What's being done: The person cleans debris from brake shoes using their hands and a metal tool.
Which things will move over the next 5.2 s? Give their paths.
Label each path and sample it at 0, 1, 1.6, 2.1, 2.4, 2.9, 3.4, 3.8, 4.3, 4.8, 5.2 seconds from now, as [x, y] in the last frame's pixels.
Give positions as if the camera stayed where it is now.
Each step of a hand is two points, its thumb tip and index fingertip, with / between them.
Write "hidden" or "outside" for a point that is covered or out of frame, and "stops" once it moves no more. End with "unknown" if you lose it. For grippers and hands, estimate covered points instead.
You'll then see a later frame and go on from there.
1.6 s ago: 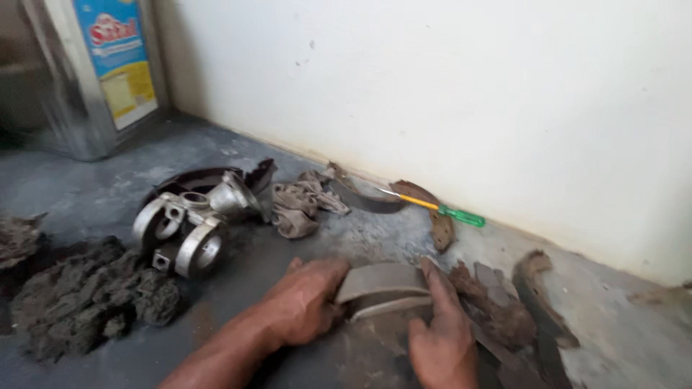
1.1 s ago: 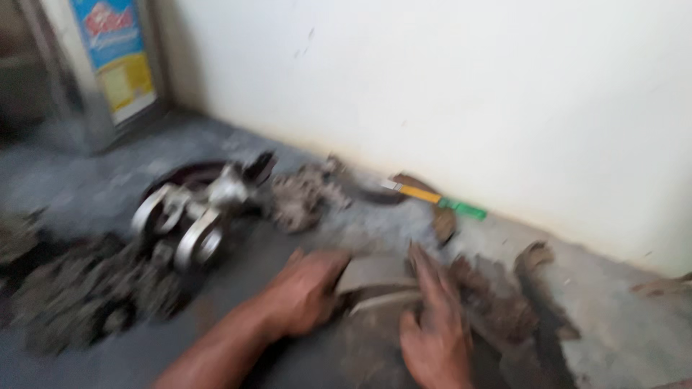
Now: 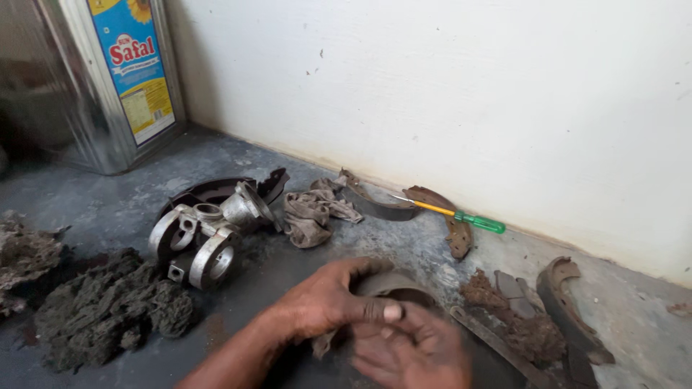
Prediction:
curved metal brake shoe: [381, 287] [391, 294] [381, 295] [396, 274] [373, 292] [381, 282] [397, 277] [376, 294] [383, 294] stops
reddish-brown sandpaper piece: hidden hidden hidden [439, 270] [431, 275] [417, 284] [403, 293] hidden hidden hidden hidden
left hand: [392, 310]/[379, 268] [377, 305]/[374, 282] [382, 312]/[372, 290] [384, 302]/[383, 270] [369, 266]/[378, 268] [333, 222]/[398, 276] [340, 219]/[397, 274] [341, 219]/[409, 278] [380, 291]/[395, 287] [382, 292]/[395, 292] [382, 291]/[398, 288]
right hand: [388, 323]/[377, 314] [383, 320]/[414, 268] [364, 325]/[407, 268] [405, 302]/[430, 262] [378, 323]/[422, 263] [352, 349]/[395, 273] [332, 367]/[360, 287] [357, 335]/[405, 258] [385, 317]/[436, 264] [397, 316]/[450, 274] [392, 317]/[448, 272]

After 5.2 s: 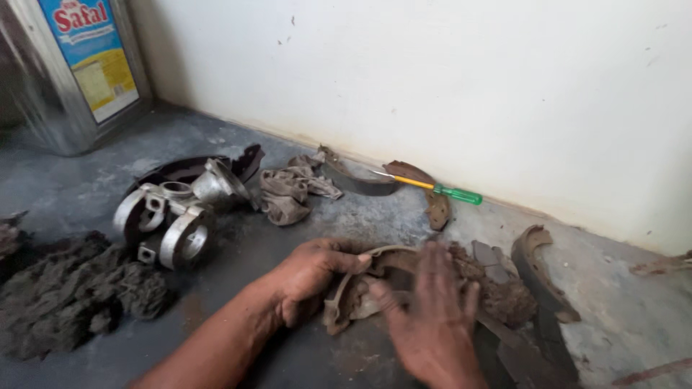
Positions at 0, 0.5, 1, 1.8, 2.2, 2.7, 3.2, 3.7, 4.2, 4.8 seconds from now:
curved metal brake shoe: [365, 265] [372, 263] [378, 262] [390, 271] [386, 268] [384, 246] [371, 239] [382, 244] [379, 242] [385, 232]
reddish-brown sandpaper piece: hidden [434, 250] hidden hidden [403, 242] [406, 224] [421, 226] [435, 228] [449, 230] [366, 242]
left hand: [362, 264]/[379, 262] [370, 258]/[385, 265] [376, 254]/[386, 269] [356, 199]/[420, 251] [337, 194]/[413, 251] [376, 193]/[434, 253] [342, 190]/[377, 231] [377, 206]/[387, 238] [376, 224]/[379, 243] [354, 192]/[383, 236]
right hand: [373, 291]/[426, 245] [372, 291]/[423, 245] [388, 282]/[435, 242] [330, 312]/[406, 242] [326, 308]/[406, 240] [368, 271]/[397, 218] [354, 263]/[395, 218] [388, 249]/[431, 224] [396, 250]/[438, 225] [344, 312]/[351, 261]

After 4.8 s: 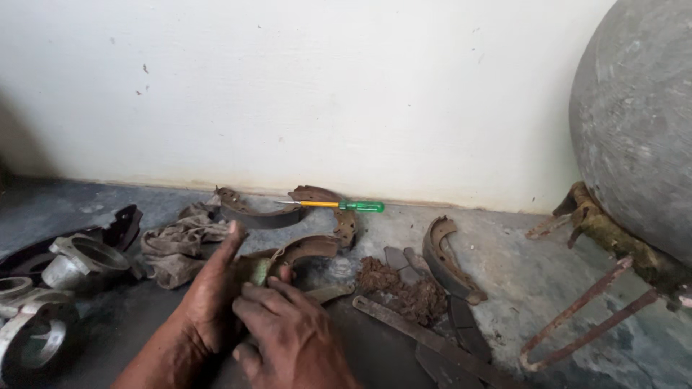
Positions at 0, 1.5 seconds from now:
reddish-brown sandpaper piece: [257, 272] [323, 273]
left hand: [234, 223]/[287, 259] [269, 245]/[293, 259]
right hand: [244, 356]/[243, 298] [344, 252]/[330, 248]

